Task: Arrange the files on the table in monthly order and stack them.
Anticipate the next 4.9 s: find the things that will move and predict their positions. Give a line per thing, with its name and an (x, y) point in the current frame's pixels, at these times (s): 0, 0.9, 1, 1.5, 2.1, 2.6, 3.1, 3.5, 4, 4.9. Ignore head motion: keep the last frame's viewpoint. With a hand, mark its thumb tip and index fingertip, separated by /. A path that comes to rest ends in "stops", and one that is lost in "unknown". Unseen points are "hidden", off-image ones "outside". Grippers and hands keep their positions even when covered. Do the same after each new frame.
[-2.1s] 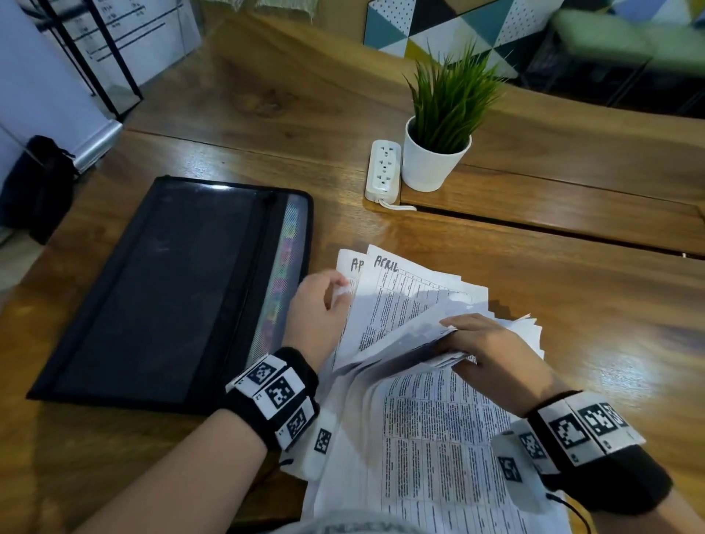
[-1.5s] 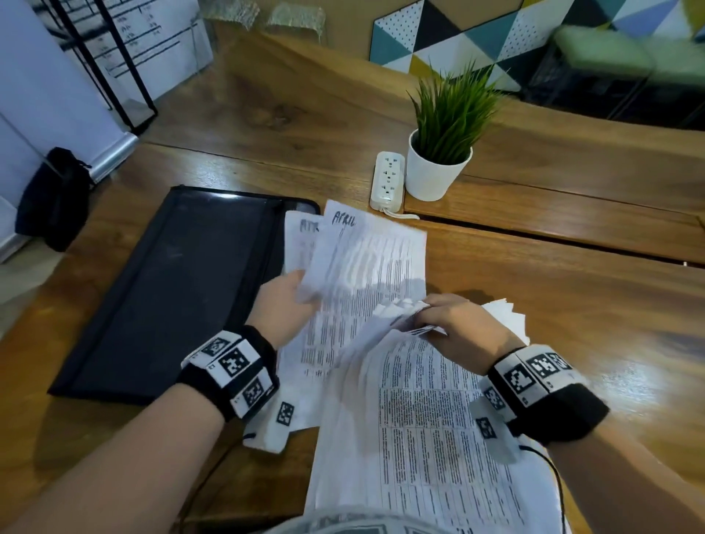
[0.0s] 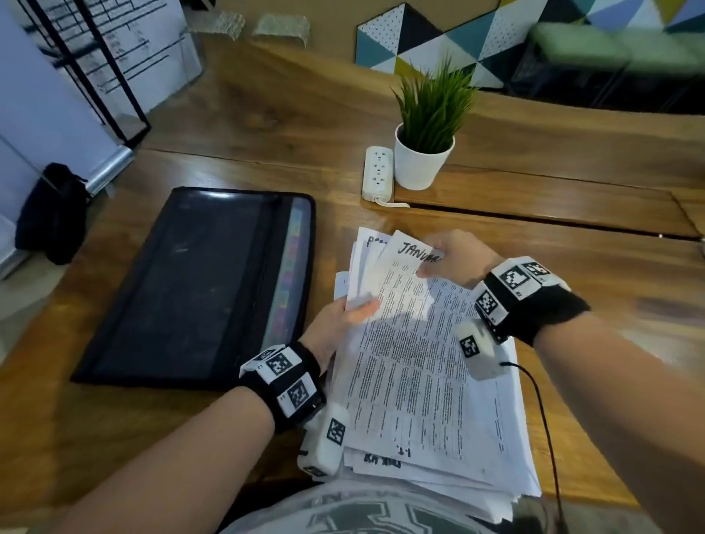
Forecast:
stack of printed papers: (419, 363) (416, 381) (420, 381) (416, 378) (414, 381) (412, 382) (413, 383) (414, 383) (416, 380) (417, 375)
left hand: (385, 297)/(382, 299) (364, 291)/(356, 275) (364, 284)/(362, 282) (368, 302)/(363, 295) (370, 296)/(368, 308) (349, 284)/(356, 271) (358, 284)/(345, 306) (374, 304)/(366, 292) (382, 309)/(374, 297) (384, 305)/(389, 319)
right hand: (416, 273)/(408, 260) (453, 354)/(423, 343) (451, 351)/(426, 340) (437, 334)/(409, 329) (440, 337)/(407, 332) (447, 345)/(407, 335) (450, 343)/(409, 333) (444, 338)/(413, 331) (441, 327)/(415, 327) (417, 327)/(410, 320)

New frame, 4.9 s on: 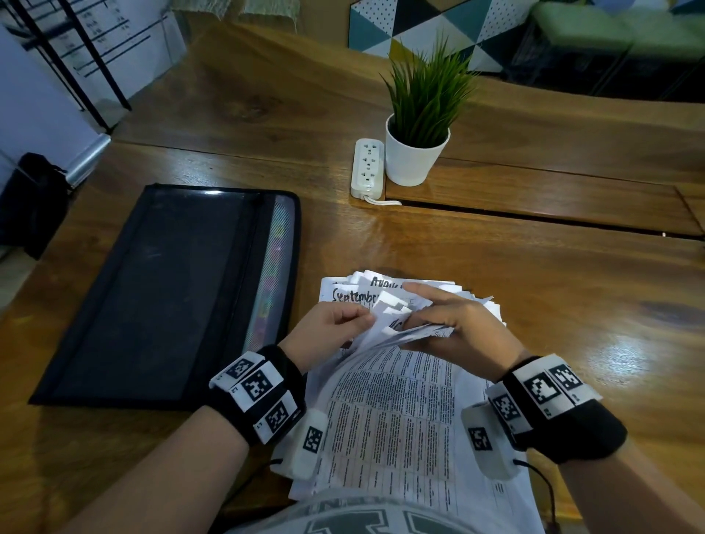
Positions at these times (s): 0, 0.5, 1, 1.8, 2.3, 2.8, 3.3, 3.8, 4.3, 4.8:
sheet labeled May: hidden hidden hidden hidden hidden (338, 289) (355, 298) (377, 311) (381, 320) (389, 329)
left hand: (371, 317)/(376, 332) (333, 307)/(329, 293) (357, 305)/(369, 319) (354, 325)/(351, 307) (349, 305)/(354, 311) (350, 304)/(355, 308) (364, 319)/(360, 306) (363, 328)/(352, 304) (365, 317)/(328, 263) (372, 351)/(373, 353)
right hand: (404, 347)/(397, 336) (414, 346)/(406, 339) (409, 344)/(400, 340) (411, 347)/(396, 324) (419, 352)/(412, 344) (416, 350)/(410, 340) (408, 345)/(402, 332) (415, 346)/(405, 335) (417, 347)/(407, 336) (426, 346)/(409, 336)

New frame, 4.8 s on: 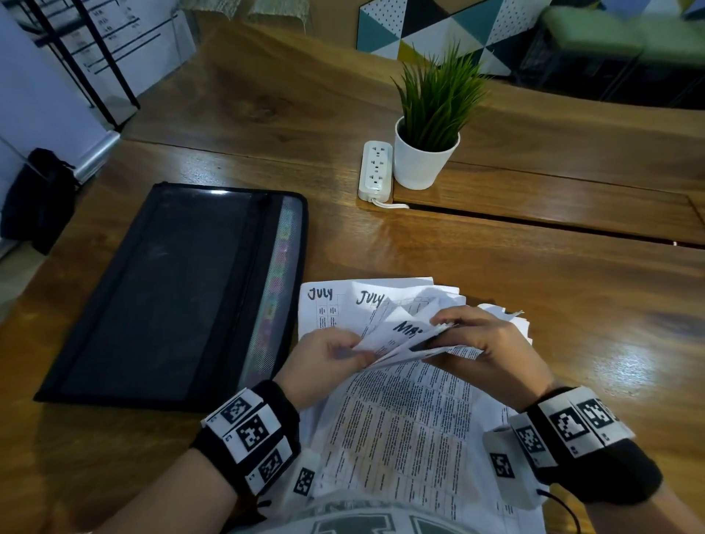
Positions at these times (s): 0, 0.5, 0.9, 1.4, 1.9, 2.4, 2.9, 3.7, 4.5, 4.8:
stack of printed papers: (412, 402) (408, 403) (412, 405) (418, 404) (420, 400) (419, 399) (421, 399) (424, 411) (442, 457) (431, 460)
sheet labeled May: (397, 335) (404, 332) (393, 328) (399, 318) (384, 305) (370, 287) (362, 284) (335, 205) (314, 174) (394, 309)
sheet labeled May: hidden hidden hidden hidden hidden (414, 300) (410, 315) stops
left hand: (379, 356)/(379, 358) (378, 347)/(381, 343) (345, 326)/(351, 331) (361, 298)/(363, 294) (353, 300)/(352, 306) (378, 309)/(391, 317) (368, 301)/(366, 323) (301, 146)/(302, 105) (261, 99)/(257, 64) (374, 259)/(372, 205)
right hand: (434, 354)/(417, 342) (437, 351)/(422, 342) (433, 350)/(420, 338) (437, 348)/(428, 332) (435, 343)/(423, 331) (433, 346)/(420, 326) (440, 349)/(428, 336) (466, 359)/(454, 347) (530, 426)/(509, 383) (516, 425)/(493, 397)

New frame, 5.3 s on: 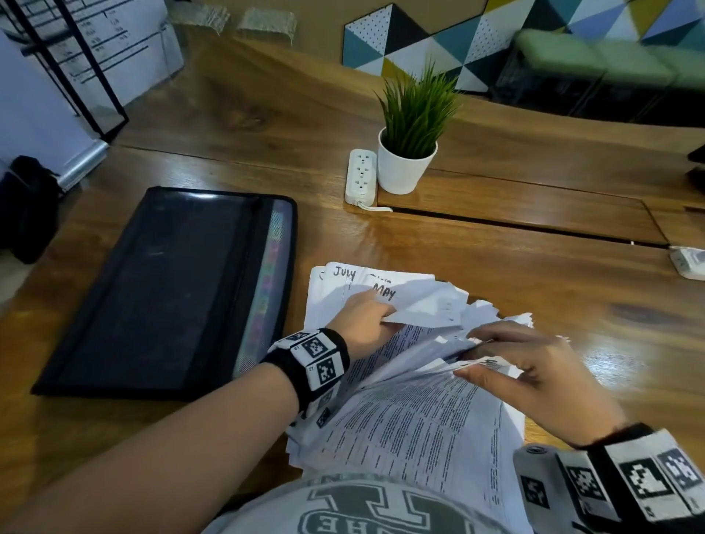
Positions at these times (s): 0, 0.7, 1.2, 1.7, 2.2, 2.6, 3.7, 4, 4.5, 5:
stack of printed papers: (413, 405) (416, 405) (414, 399) (398, 377) (397, 388) (468, 440) (402, 359) (395, 362) (380, 347) (383, 352)
sheet labeled May: (413, 319) (404, 324) (392, 285) (294, 178) (332, 109) (412, 266) hidden hidden hidden hidden
sheet labeled May: (388, 295) hidden hidden (283, 198) (322, 132) (440, 284) hidden hidden hidden hidden
left hand: (398, 318)/(385, 336) (402, 322)/(373, 326) (374, 278)/(369, 292) (283, 135)/(287, 116) (310, 62)/(313, 38) (373, 227)/(372, 207) (348, 305)/(350, 288) (348, 324)/(360, 304) (331, 311)/(326, 299) (342, 312)/(339, 307)
right hand: (473, 372)/(453, 365) (474, 372)/(454, 364) (457, 347)/(444, 339) (370, 303)/(384, 303) (432, 346)/(421, 343) (540, 391)/(547, 391) (434, 276)/(450, 246) (446, 380)/(496, 339) (426, 339)/(461, 320) (429, 347)/(458, 343)

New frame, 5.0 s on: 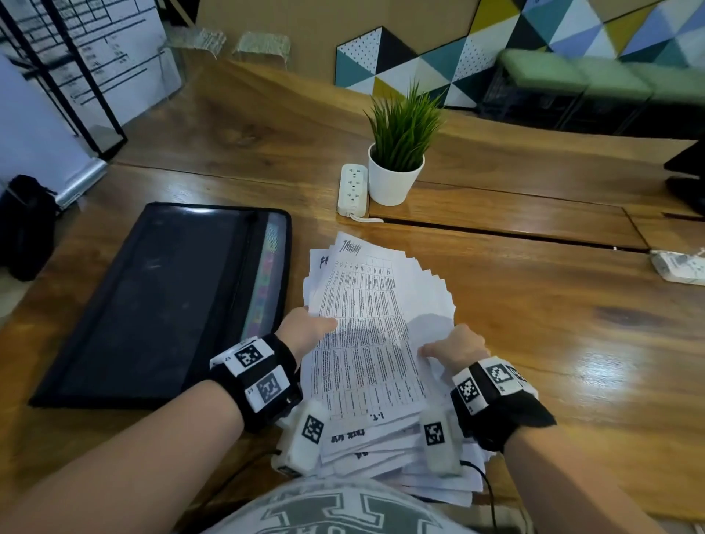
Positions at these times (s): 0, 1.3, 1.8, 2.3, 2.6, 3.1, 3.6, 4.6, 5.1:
stack of printed papers: (377, 358) (377, 359) (393, 333) (392, 341) (393, 343) (393, 364) (385, 373) stops
left hand: (335, 320)/(333, 314) (343, 315)/(345, 290) (337, 326)/(338, 313) (361, 365)/(377, 350) (362, 421)/(389, 434) (330, 297)/(327, 304) (337, 305)/(339, 298) (335, 295)/(327, 285) (330, 280)/(334, 275)
right hand: (421, 352)/(449, 348) (411, 294)/(385, 272) (441, 226)/(448, 231) (456, 246)/(463, 257) (447, 249)/(452, 254) (417, 283)/(417, 277) (401, 326)/(395, 322) (404, 324)/(391, 322) (414, 332)/(390, 326)

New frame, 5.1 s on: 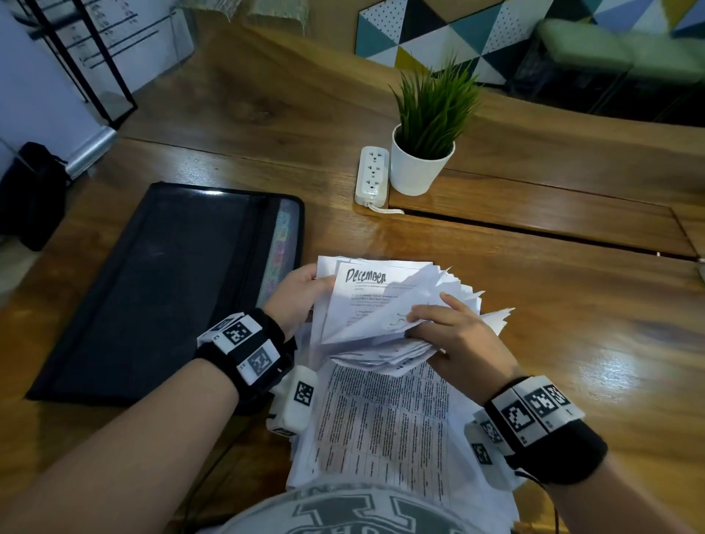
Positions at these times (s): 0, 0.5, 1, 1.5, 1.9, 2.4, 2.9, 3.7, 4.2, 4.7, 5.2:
left hand: (345, 279)/(349, 273) (357, 308)/(359, 287) (367, 310)/(362, 279) (359, 312)/(363, 305) (358, 262)/(388, 314) (325, 301)/(317, 284) (367, 314)/(368, 305) (368, 292)/(370, 295) (376, 320)/(383, 321) (369, 300)/(368, 308) (344, 292)/(336, 283)
right hand: (434, 343)/(408, 335) (431, 340)/(408, 341) (431, 343)/(405, 336) (432, 341)/(407, 334) (434, 344)/(412, 334) (449, 364)/(422, 354) (450, 358)/(422, 353) (448, 356)/(434, 342) (435, 350)/(423, 344) (437, 357)/(423, 342) (445, 357)/(427, 343)

